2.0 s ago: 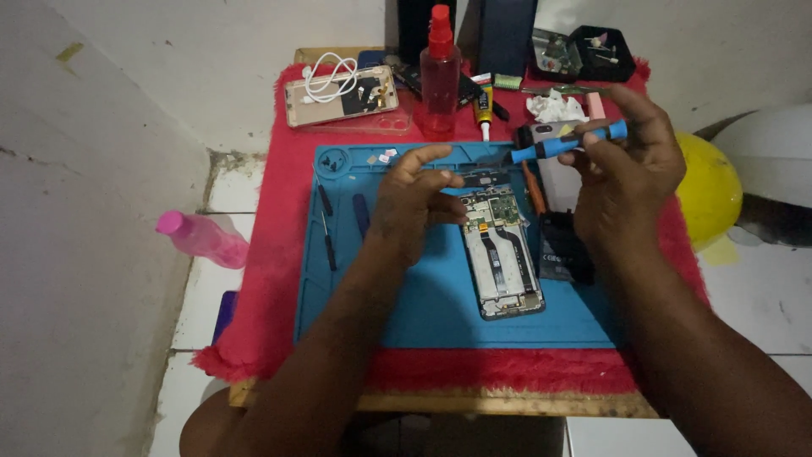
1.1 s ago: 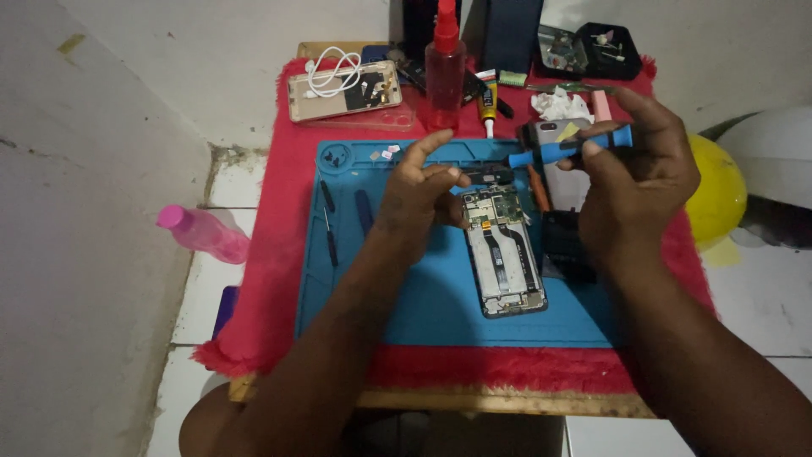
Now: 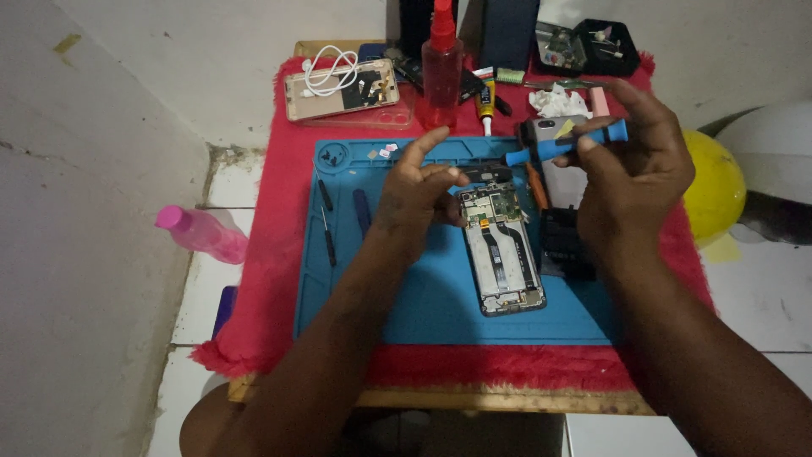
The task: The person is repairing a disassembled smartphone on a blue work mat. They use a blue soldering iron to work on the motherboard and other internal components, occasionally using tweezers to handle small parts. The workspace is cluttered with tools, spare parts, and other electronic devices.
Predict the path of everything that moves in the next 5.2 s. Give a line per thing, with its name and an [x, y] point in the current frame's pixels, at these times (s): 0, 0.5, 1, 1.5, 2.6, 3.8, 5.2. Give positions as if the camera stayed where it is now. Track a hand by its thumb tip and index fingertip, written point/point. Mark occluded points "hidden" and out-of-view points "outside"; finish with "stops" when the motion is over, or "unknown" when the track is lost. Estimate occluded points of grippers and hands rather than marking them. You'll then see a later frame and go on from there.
blue precision screwdriver: [553, 149] [558, 143] [561, 141] [566, 140] [590, 128] [562, 144] [543, 155]
opened smartphone with exposed motherboard: [501, 249] [501, 249] [501, 249] [501, 249] [502, 251] [492, 266] [495, 270]
left hand: [456, 167]/[444, 128] [462, 170]/[448, 127] [463, 169]/[448, 124] [467, 170]/[448, 119] [494, 217]/[485, 162] [474, 217]/[465, 192] [474, 208]/[478, 198]
right hand: [588, 130]/[618, 83] [572, 135]/[622, 79] [578, 132]/[621, 84] [587, 130]/[629, 77] [616, 106]/[667, 59] [575, 127]/[623, 71] [554, 138]/[578, 92]

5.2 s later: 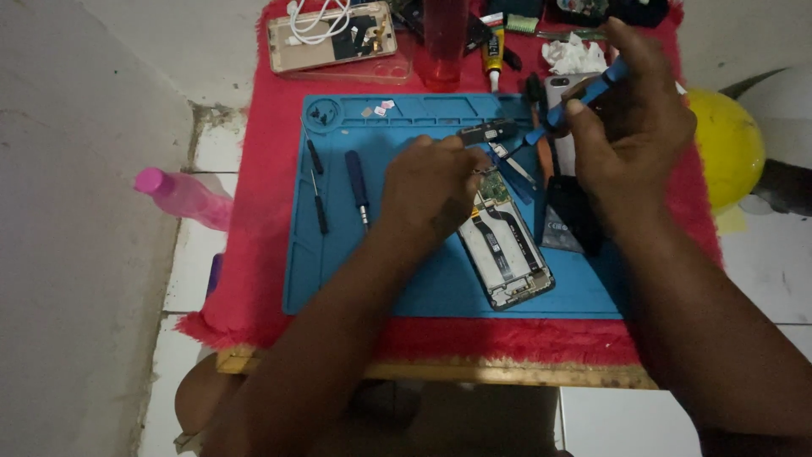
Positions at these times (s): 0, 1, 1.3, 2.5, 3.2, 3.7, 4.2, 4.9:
blue precision screwdriver: [561, 113] [551, 114] [550, 114] [531, 123] [526, 119] stops
left hand: [479, 174]/[482, 163] [481, 175]/[484, 169] [481, 174]/[485, 169] [483, 171]/[482, 175] [480, 177]/[474, 184] [480, 173]/[478, 179] [480, 174]/[477, 181] [482, 176]/[482, 175]
right hand: [574, 93]/[609, 34] [564, 92]/[594, 36] [561, 97]/[591, 40] [539, 114]/[545, 61] [536, 113]/[524, 69] [522, 115]/[528, 74] [530, 107]/[530, 60] [520, 111]/[527, 76]

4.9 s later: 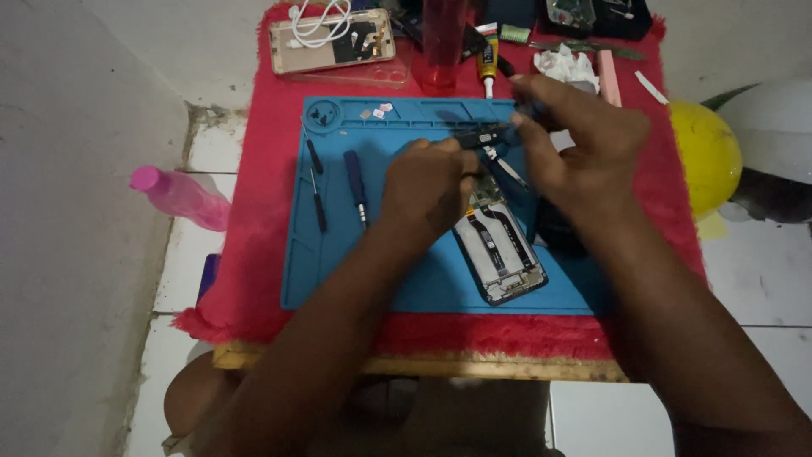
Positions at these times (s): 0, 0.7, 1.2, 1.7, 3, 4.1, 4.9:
blue precision screwdriver: [518, 122] [520, 118] [523, 119] [523, 120] [516, 126] [515, 116] [479, 133]
left hand: [476, 177]/[476, 176] [474, 178]/[476, 172] [472, 174]/[474, 180] [476, 180]/[475, 173] [469, 178]/[470, 175] [419, 118]/[441, 102] [399, 107]/[421, 89]
right hand: [514, 114]/[521, 81] [523, 116]/[529, 74] [518, 105]/[528, 73] [524, 108]/[528, 68] [514, 115]/[521, 73] [541, 92]/[560, 53] [503, 112]/[514, 85]

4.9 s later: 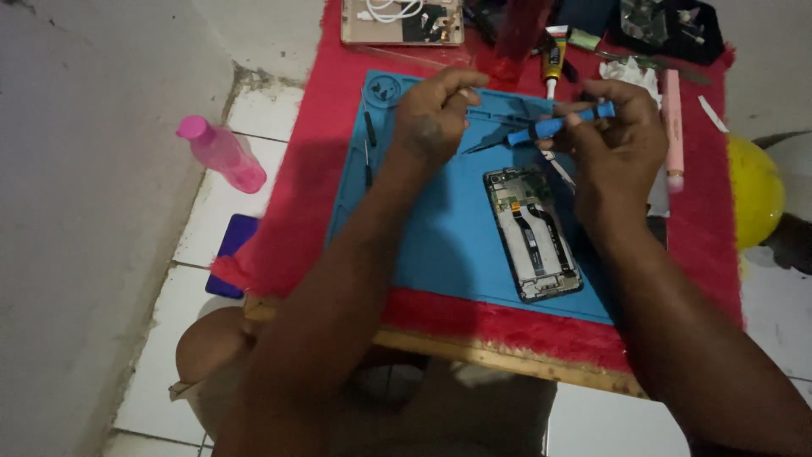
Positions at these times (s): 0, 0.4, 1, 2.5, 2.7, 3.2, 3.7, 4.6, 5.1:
blue precision screwdriver: [543, 129] [555, 126] [551, 127] [531, 130] [539, 126] [595, 106] [621, 103] [616, 105] [611, 110]
left hand: [462, 93]/[485, 80] [461, 92]/[485, 81] [438, 74]/[458, 57] [448, 86]/[470, 69] [448, 86]/[469, 69] [474, 95]/[492, 80] [519, 130]/[525, 109] [501, 123]/[503, 128] [504, 110]/[505, 117]
right hand: [571, 112]/[590, 86] [590, 110]/[608, 79] [583, 111]/[597, 88] [561, 117]/[570, 95] [570, 115]/[586, 89] [629, 94]/[656, 69] [658, 93]/[680, 66] [660, 94]/[681, 68] [654, 94]/[677, 72]

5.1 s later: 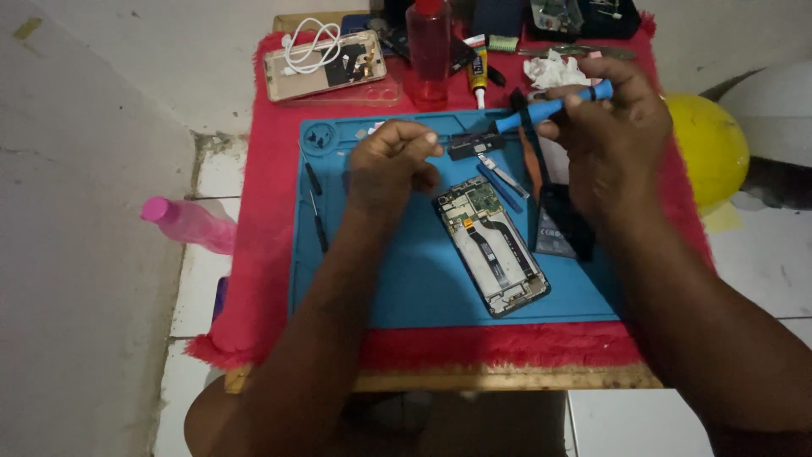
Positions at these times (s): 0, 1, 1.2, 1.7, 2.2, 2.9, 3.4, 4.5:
blue precision screwdriver: [532, 114] [535, 120] [535, 120] [532, 121] [529, 123] [527, 123] [525, 124] [549, 112]
right hand: [567, 91]/[583, 66] [572, 107]/[591, 83] [573, 100]/[592, 76] [570, 108]/[590, 85] [565, 114]/[587, 88] [563, 108]/[584, 87] [563, 112]/[581, 92] [588, 85]/[609, 54]

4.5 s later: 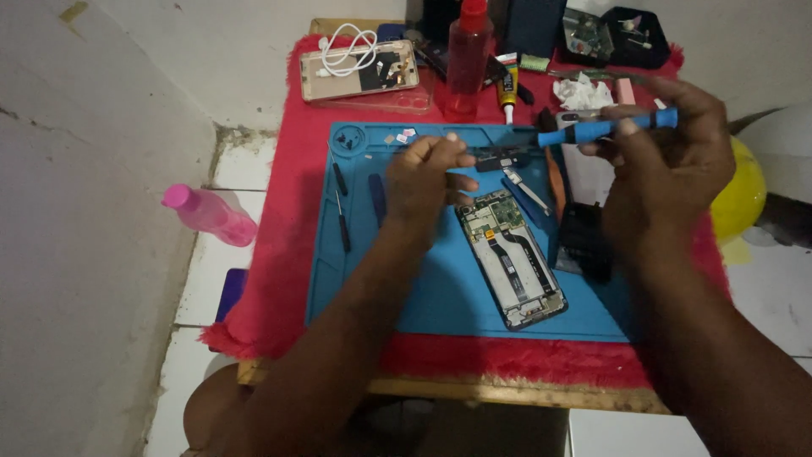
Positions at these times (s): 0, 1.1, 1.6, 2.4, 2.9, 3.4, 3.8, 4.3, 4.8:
blue precision screwdriver: [585, 132] [593, 130] [591, 130] [592, 145] [590, 145] [588, 145] [587, 147] [577, 159] [576, 157]
left hand: [455, 139]/[463, 147] [492, 161]/[494, 161] [492, 160]/[493, 163] [489, 168]/[489, 174] [490, 168]/[490, 173] [488, 167]/[489, 174] [488, 168]/[490, 174] [492, 176]/[492, 185] [490, 177]/[491, 188]
right hand: [626, 109]/[651, 81] [629, 110]/[660, 76] [626, 111]/[657, 80] [637, 125]/[667, 98] [639, 123]/[663, 94] [634, 124]/[658, 93] [629, 130]/[655, 97] [606, 142]/[641, 105] [593, 147]/[644, 100]

